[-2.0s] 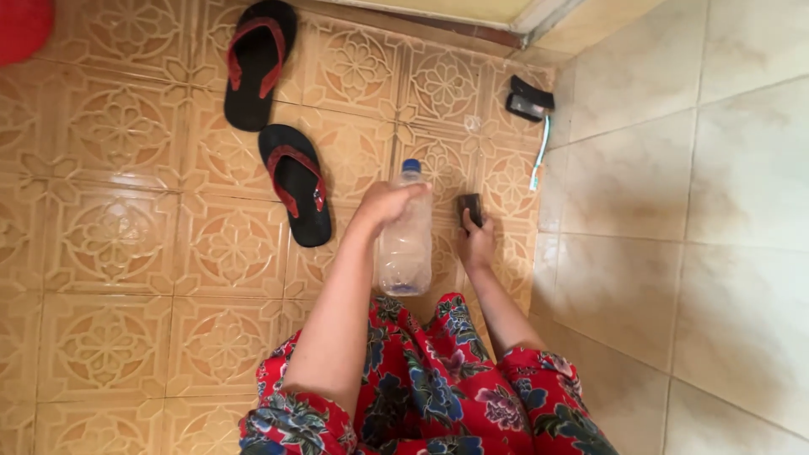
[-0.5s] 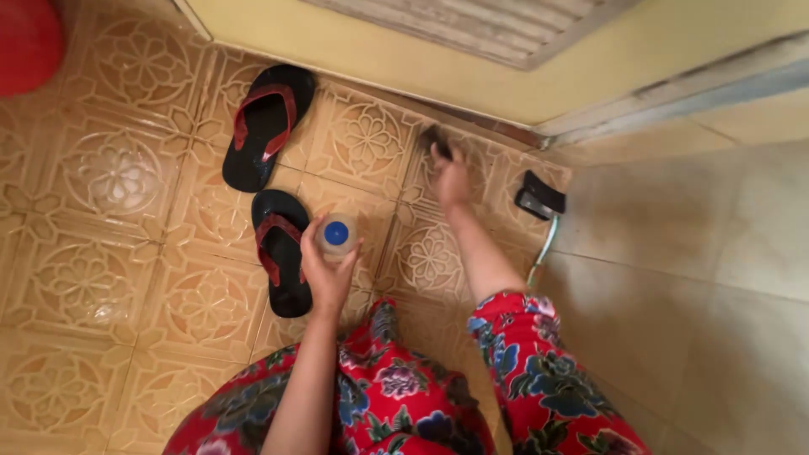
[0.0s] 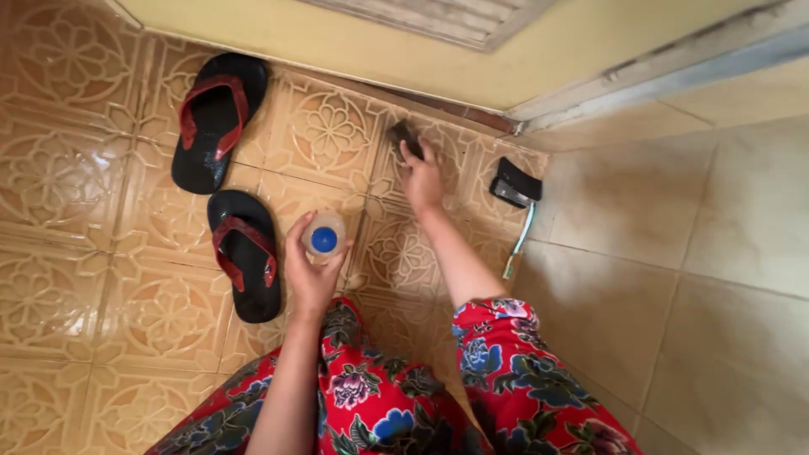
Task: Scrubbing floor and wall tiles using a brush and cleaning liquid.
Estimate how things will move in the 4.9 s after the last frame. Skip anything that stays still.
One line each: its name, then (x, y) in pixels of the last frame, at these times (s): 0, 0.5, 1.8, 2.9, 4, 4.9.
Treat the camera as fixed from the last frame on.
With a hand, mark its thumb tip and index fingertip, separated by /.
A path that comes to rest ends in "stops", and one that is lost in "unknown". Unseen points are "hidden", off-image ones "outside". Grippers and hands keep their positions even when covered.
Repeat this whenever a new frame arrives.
clear plastic bottle with blue cap: (324, 239) (389, 243) (361, 223) (326, 228) (399, 213) (476, 254)
dark scrub brush: (404, 139) (382, 191) stops
teal and white toothbrush: (520, 240) (528, 222) (465, 171) (424, 125) (507, 165) (523, 224)
black smartphone: (520, 178) (520, 178) (520, 178) (520, 178) (487, 160) (459, 155)
left hand: (348, 243)/(307, 216) (401, 256)/(389, 213) (390, 219)/(358, 179) (346, 239)/(313, 206) (406, 231)/(396, 186) (484, 270)/(481, 225)
right hand: (397, 158)/(393, 140) (517, 242)/(537, 231) (475, 198)/(476, 179) (441, 137)/(431, 127) (523, 184)/(522, 183) (520, 240)/(526, 231)

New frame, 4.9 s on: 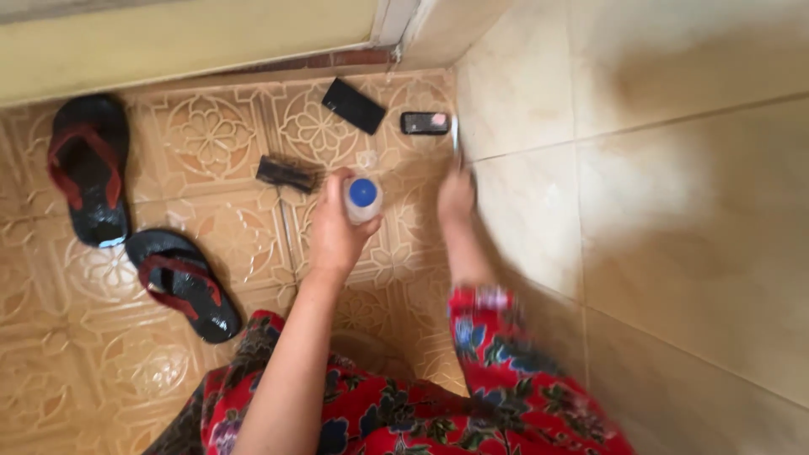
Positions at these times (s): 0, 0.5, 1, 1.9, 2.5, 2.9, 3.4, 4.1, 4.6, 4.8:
clear plastic bottle with blue cap: (362, 203) (357, 208) (368, 212) (213, 220) (136, 298) (79, 345) (44, 376) (55, 357) (34, 370) (40, 365)
teal and white toothbrush: (456, 149) (460, 115) (458, 148) (370, 243) (321, 258) (298, 242) stops
black flip-flop with red straps: (183, 284) (183, 284) (183, 284) (183, 284) (183, 284) (183, 284) (200, 242) (186, 215) (188, 283) (272, 309)
black flip-flop with red straps: (91, 169) (91, 169) (91, 169) (91, 169) (91, 169) (91, 169) (91, 169) (115, 173) (191, 223) (288, 244)
left hand: (380, 216)/(350, 173) (373, 223)/(347, 180) (382, 229)/(358, 184) (250, 224)/(180, 199) (175, 290)/(97, 286) (119, 334)/(29, 340) (85, 357)/outside (95, 343)/(10, 353) (74, 353)/outside (80, 350)/outside
right hand: (457, 168)/(462, 156) (459, 129)/(457, 133) (458, 170)/(463, 163) (393, 244)/(398, 238) (363, 256)/(352, 239) (233, 275)/(222, 263) (209, 221)/(199, 213) (144, 172)/(143, 166) (233, 238)/(225, 228) (322, 258)/(314, 247)

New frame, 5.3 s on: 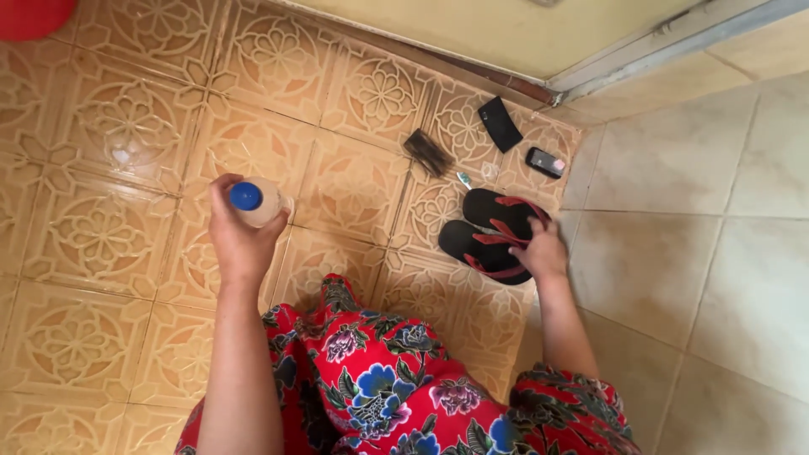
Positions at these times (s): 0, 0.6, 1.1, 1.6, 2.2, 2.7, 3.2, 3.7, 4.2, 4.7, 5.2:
clear plastic bottle with blue cap: (259, 203) (284, 206) (242, 224) (213, 222) (171, 234) (177, 242) (185, 240) (192, 229) (183, 224) (141, 218) (62, 242)
dark scrub brush: (429, 153) (429, 153) (429, 153) (429, 153) (429, 153) (429, 153) (372, 102) (293, 54) (275, 70) (259, 128) (202, 161)
teal and white toothbrush: (466, 182) (466, 182) (451, 199) (420, 190) (280, 190) (319, 178) stops
black flip-flop with red straps: (506, 215) (491, 202) stops
left hand: (286, 209)/(237, 179) (302, 228)/(272, 183) (268, 240)/(216, 202) (226, 200)/(210, 182) (211, 229)/(137, 223) (216, 243)/(142, 218) (213, 250)/(153, 219) (220, 238)/(164, 208) (211, 231)/(157, 199) (180, 227)/(112, 199) (112, 241)/(22, 226)
right hand: (512, 248)/(529, 220) (496, 185)/(499, 177) (448, 198)/(456, 194) (426, 177)/(432, 169) (319, 187)/(299, 173) (367, 178)/(361, 158) (362, 116)/(366, 99) (288, 81)/(287, 62) (269, 70)/(292, 66) (267, 146)/(266, 137) (207, 171)/(223, 170)

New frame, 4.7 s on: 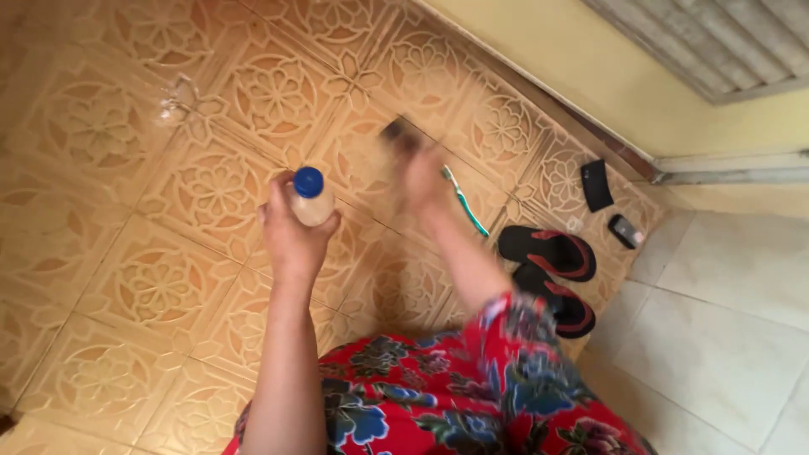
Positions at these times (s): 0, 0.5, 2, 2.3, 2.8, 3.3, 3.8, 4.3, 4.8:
clear plastic bottle with blue cap: (312, 201) (248, 207) (276, 204) (279, 204) (285, 204) (256, 203) (224, 217) (205, 228) (185, 242)
dark scrub brush: (401, 136) (339, 152) (396, 201) (375, 239) (367, 269) (319, 251) (290, 288) (281, 250) (318, 189)
left hand: (340, 218)/(297, 177) (286, 216)/(224, 183) (306, 217)/(258, 179) (309, 219)/(259, 182) (313, 219)/(265, 181) (286, 216)/(235, 182) (251, 232)/(195, 199) (233, 238)/(173, 207) (216, 253)/(152, 223)
right hand: (406, 155)/(405, 146) (346, 163)/(354, 165) (398, 222)/(412, 194) (391, 254)/(386, 234) (382, 287)/(363, 275) (326, 249)/(335, 230) (301, 304)/(277, 295) (279, 248)/(284, 228) (326, 212)/(312, 194)

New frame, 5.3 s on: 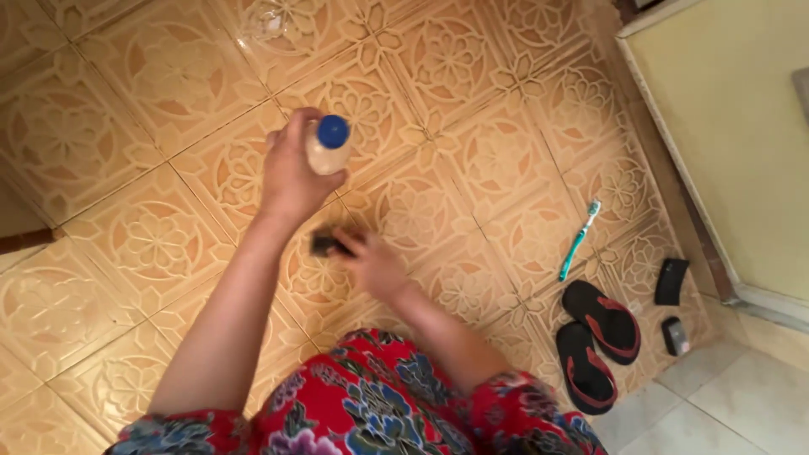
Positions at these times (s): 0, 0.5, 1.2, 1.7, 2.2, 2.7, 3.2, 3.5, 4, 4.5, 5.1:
clear plastic bottle with blue cap: (329, 148) (276, 194) (206, 244) (200, 257) (226, 282) (184, 298) (117, 345) (92, 356) (109, 337) (170, 286) (243, 237)
dark scrub brush: (331, 244) (332, 238) (357, 142) (348, 188) (426, 197) (284, 233) (167, 205) (225, 134) (310, 140) (449, 175) (441, 132)
left hand: (345, 175)/(319, 116) (292, 219)/(263, 164) (234, 248)/(189, 200) (229, 257)/(186, 210) (253, 232)/(256, 237) (196, 264)/(150, 243) (151, 331)/(87, 333) (119, 341)/(47, 354) (134, 323)/(68, 328) (203, 279)/(138, 268) (277, 238)/(228, 216)
right hand: (335, 246)/(332, 222) (350, 256)/(334, 247) (353, 167)/(349, 155) (348, 212)/(343, 192) (430, 224)/(418, 202) (301, 245)/(287, 230) (186, 220)/(179, 208) (242, 134)/(226, 141) (326, 163)/(314, 149) (470, 189)/(446, 185) (444, 145)/(432, 144)

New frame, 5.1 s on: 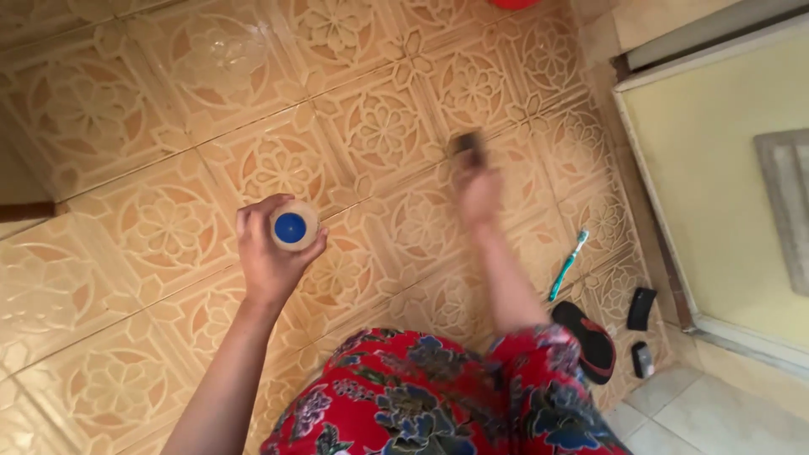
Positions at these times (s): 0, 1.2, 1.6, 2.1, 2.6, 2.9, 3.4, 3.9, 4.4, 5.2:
clear plastic bottle with blue cap: (293, 225) (319, 147) (314, 145) (304, 153) (309, 152) (306, 150) (304, 151) (329, 141) (476, 164) (560, 200)
dark scrub brush: (469, 150) (531, 145) (513, 124) (551, 74) (526, 119) (578, 105) (633, 201) (613, 202) (551, 213) (570, 222)
left hand: (322, 230)/(284, 202) (349, 163)/(298, 121) (344, 156)/(314, 138) (337, 161)/(310, 145) (340, 161)/(312, 147) (339, 159)/(303, 139) (336, 167)/(304, 141) (357, 162)/(327, 134) (493, 205)/(471, 157) (559, 223)/(552, 184)
right hand: (471, 162)/(458, 160) (524, 150)/(517, 149) (494, 155)/(494, 140) (536, 104)/(530, 86) (507, 151)/(502, 134) (567, 127)/(567, 124) (612, 211)/(613, 203) (581, 207)/(583, 199) (519, 232)/(519, 207) (566, 286)/(576, 293)

